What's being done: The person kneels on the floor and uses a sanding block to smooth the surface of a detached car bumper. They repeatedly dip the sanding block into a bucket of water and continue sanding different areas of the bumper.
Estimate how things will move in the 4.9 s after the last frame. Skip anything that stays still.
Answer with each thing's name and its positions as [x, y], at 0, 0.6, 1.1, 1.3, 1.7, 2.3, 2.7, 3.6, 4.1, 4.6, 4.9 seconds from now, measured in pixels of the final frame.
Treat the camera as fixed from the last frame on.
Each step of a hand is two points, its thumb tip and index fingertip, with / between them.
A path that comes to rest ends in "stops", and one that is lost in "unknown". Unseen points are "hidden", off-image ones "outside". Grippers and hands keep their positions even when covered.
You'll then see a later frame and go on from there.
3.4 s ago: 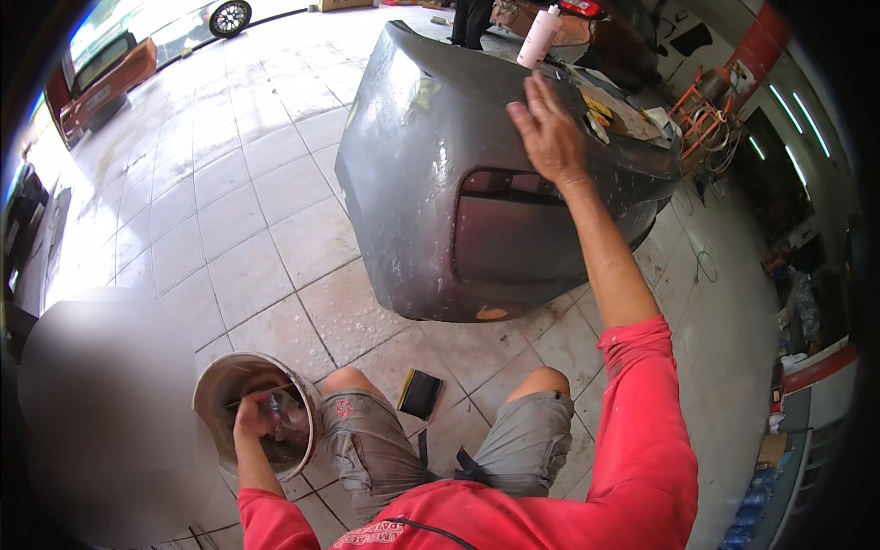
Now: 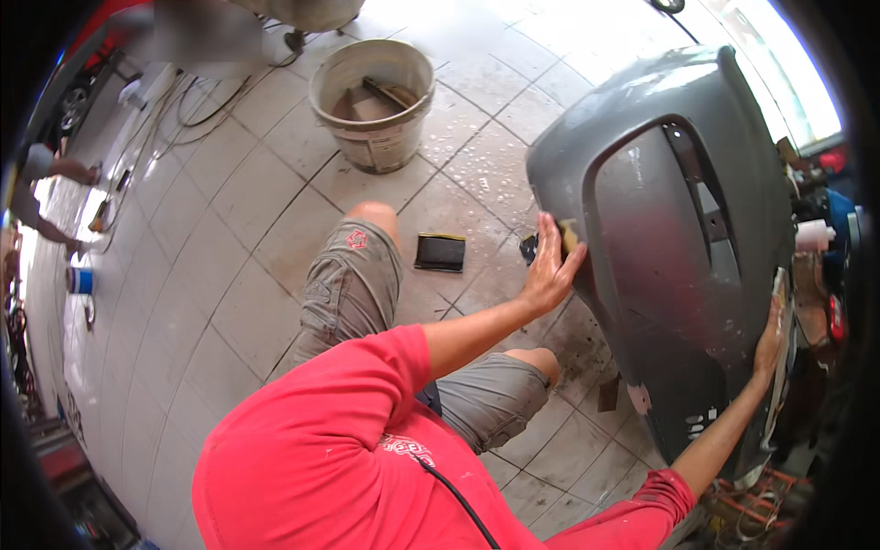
black sanding block: [440, 253] [440, 253] [440, 253] [440, 253] [440, 253] [440, 253] [438, 236] [448, 139] [369, 111] [360, 136] [432, 77]
thin black and yellow sanding pad: [567, 238] [503, 175] [542, 194] [557, 164] [605, 130] [613, 117] [395, 322] stops
left hand: [578, 213]/[545, 190] [562, 189]/[535, 162] [581, 214]/[561, 167] [596, 202]/[571, 149] [622, 167]/[597, 112] [627, 129]/[619, 96] [459, 267]/[451, 253] [447, 122]/[461, 135] [373, 121]/[377, 108] [381, 135]/[379, 128] [438, 93]/[438, 71]
right hand: [779, 306]/[781, 300] [776, 308]/[777, 304] [772, 305]/[779, 310] [770, 296]/[779, 305] [771, 298]/[779, 307] [774, 298]/[776, 286] [777, 309]/[778, 298] [774, 303]/[778, 304] [777, 324]/[778, 321] [777, 330]/[781, 340] [771, 310]/[777, 326]

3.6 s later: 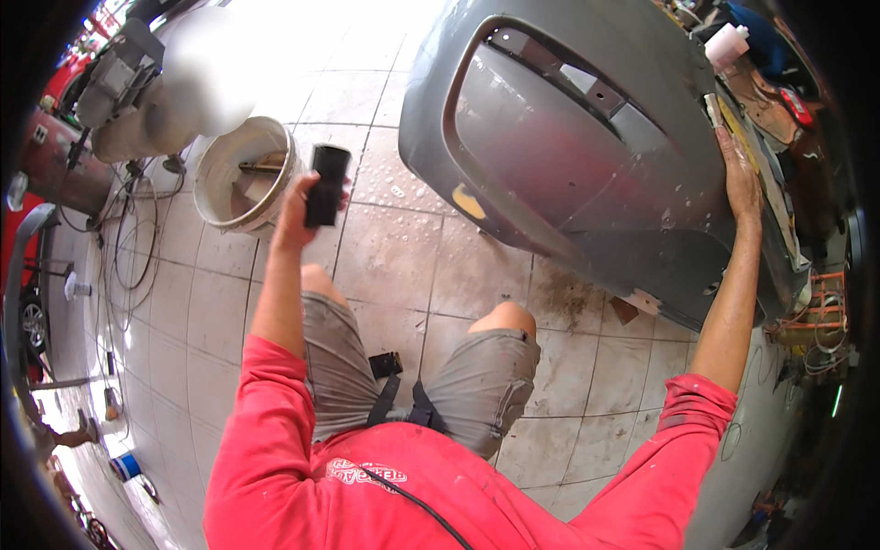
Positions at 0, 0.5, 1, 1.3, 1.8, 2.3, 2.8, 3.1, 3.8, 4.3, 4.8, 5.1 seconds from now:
black sanding block: [326, 186] [261, 197] [269, 220] [281, 142] [439, 65] [453, 38] [435, 111] [462, 24] [436, 68] [429, 66] [422, 83] [433, 66]
left hand: [314, 173]/[336, 173] [269, 203]/[266, 189] [285, 209]/[281, 203] [292, 153]/[284, 133] [459, 87]/[430, 56] [478, 79]/[452, 41] [447, 136]/[429, 98] [471, 70]/[458, 31] [449, 94]/[453, 55] [449, 100]/[433, 65] [446, 117]/[432, 83] [454, 101]/[439, 67]
right hand: [721, 132]/[728, 129] [738, 150]/[738, 145] [740, 157]/[752, 162] [722, 142]/[740, 151] [721, 136]/[734, 138] [723, 131]/[731, 132] unknown

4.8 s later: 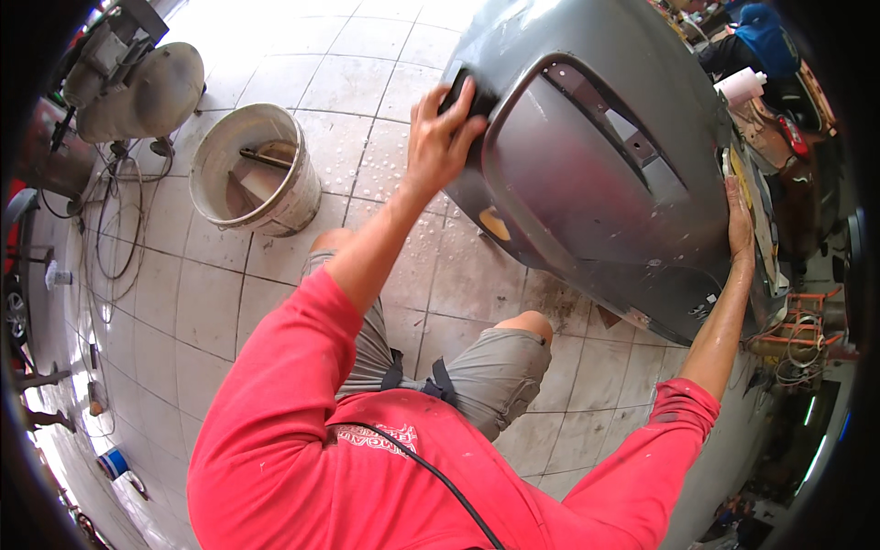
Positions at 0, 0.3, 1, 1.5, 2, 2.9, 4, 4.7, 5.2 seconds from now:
black sanding block: [467, 99] [483, 84] [450, 163] [496, 77] [512, 42] [524, 50] [483, 102] [459, 126] [463, 163]
left hand: [481, 133]/[471, 96] [492, 118]/[481, 81] [469, 178]/[460, 143] [506, 107]/[500, 69] [514, 83]/[506, 44] [529, 93]/[527, 53] [490, 125]/[497, 90] [474, 152]/[469, 116] [479, 174]/[467, 142]

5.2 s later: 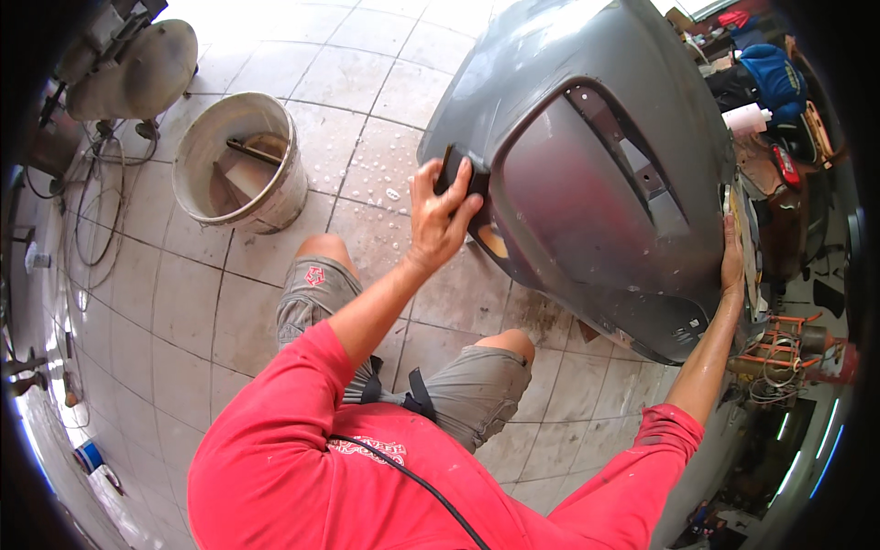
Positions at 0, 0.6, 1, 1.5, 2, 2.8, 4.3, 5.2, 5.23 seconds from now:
black sanding block: [463, 175] [488, 117] [472, 101] [463, 175] [333, 98] hidden [524, 57] [495, 109] [473, 130]
white plastic bucket: [241, 164] [241, 164] [241, 164] [241, 164] [241, 164] [242, 203] [262, 225] stops
left hand: [479, 188]/[470, 153] [507, 154]/[492, 114] [488, 132]/[478, 101] [474, 190]/[474, 157] [307, 72]/[345, 77] [284, 229]/[263, 208] [523, 95]/[523, 56] [492, 130]/[515, 98] [470, 155]/[491, 125]

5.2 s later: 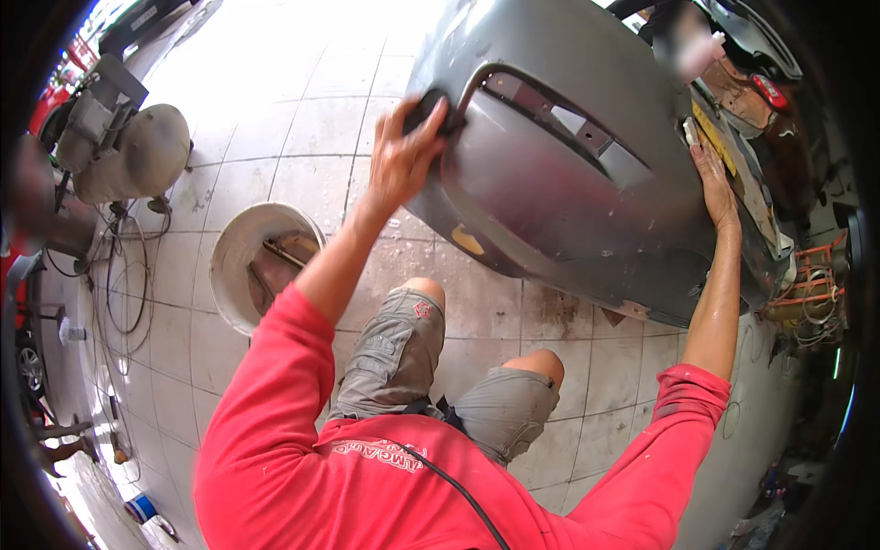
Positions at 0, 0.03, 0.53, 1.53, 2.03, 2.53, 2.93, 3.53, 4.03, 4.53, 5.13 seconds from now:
black sanding block: [435, 117] [421, 141] [417, 147] [466, 47] [434, 102] [420, 167] [434, 173] [407, 130] [432, 173] [420, 132] [427, 186]
left hand: [439, 136]/[447, 102] [427, 165]/[434, 133] [422, 169]/[425, 136] [474, 49]/[451, 20] [444, 124]/[433, 88] [437, 188]/[426, 157] [454, 191]/[438, 161] [418, 132]/[401, 114] [448, 181]/[430, 156] [432, 138]/[417, 115] [441, 197]/[427, 170]

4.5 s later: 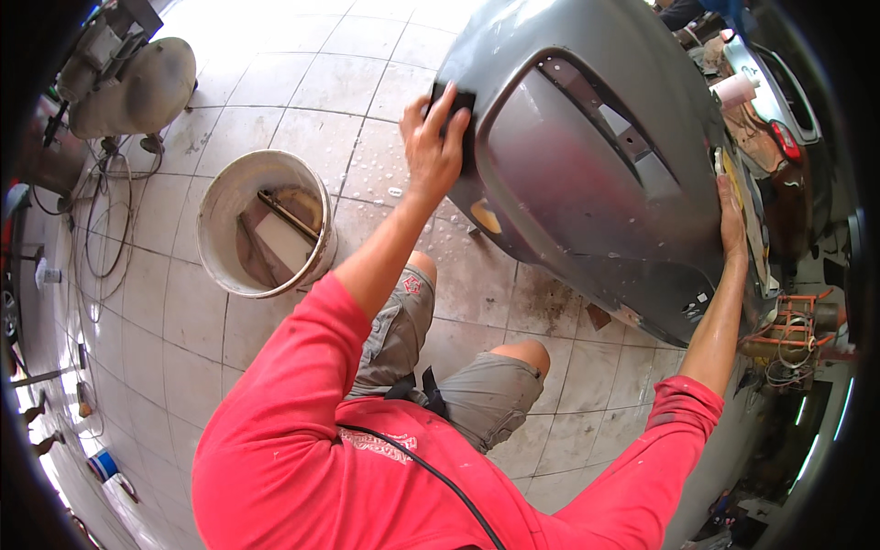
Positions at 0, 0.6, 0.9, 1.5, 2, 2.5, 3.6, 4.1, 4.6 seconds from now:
black sanding block: [452, 107] [450, 163] [453, 125] [464, 107] [449, 139] [439, 137] [475, 102] [492, 62] [508, 47]
left hand: [465, 115]/[453, 89] [462, 178]/[453, 147] [467, 146]/[458, 114] [482, 126]/[475, 92] [464, 158]/[457, 126] [448, 152]/[443, 121] [497, 114]/[500, 80] [510, 84]/[516, 52] [520, 73]/[530, 39]

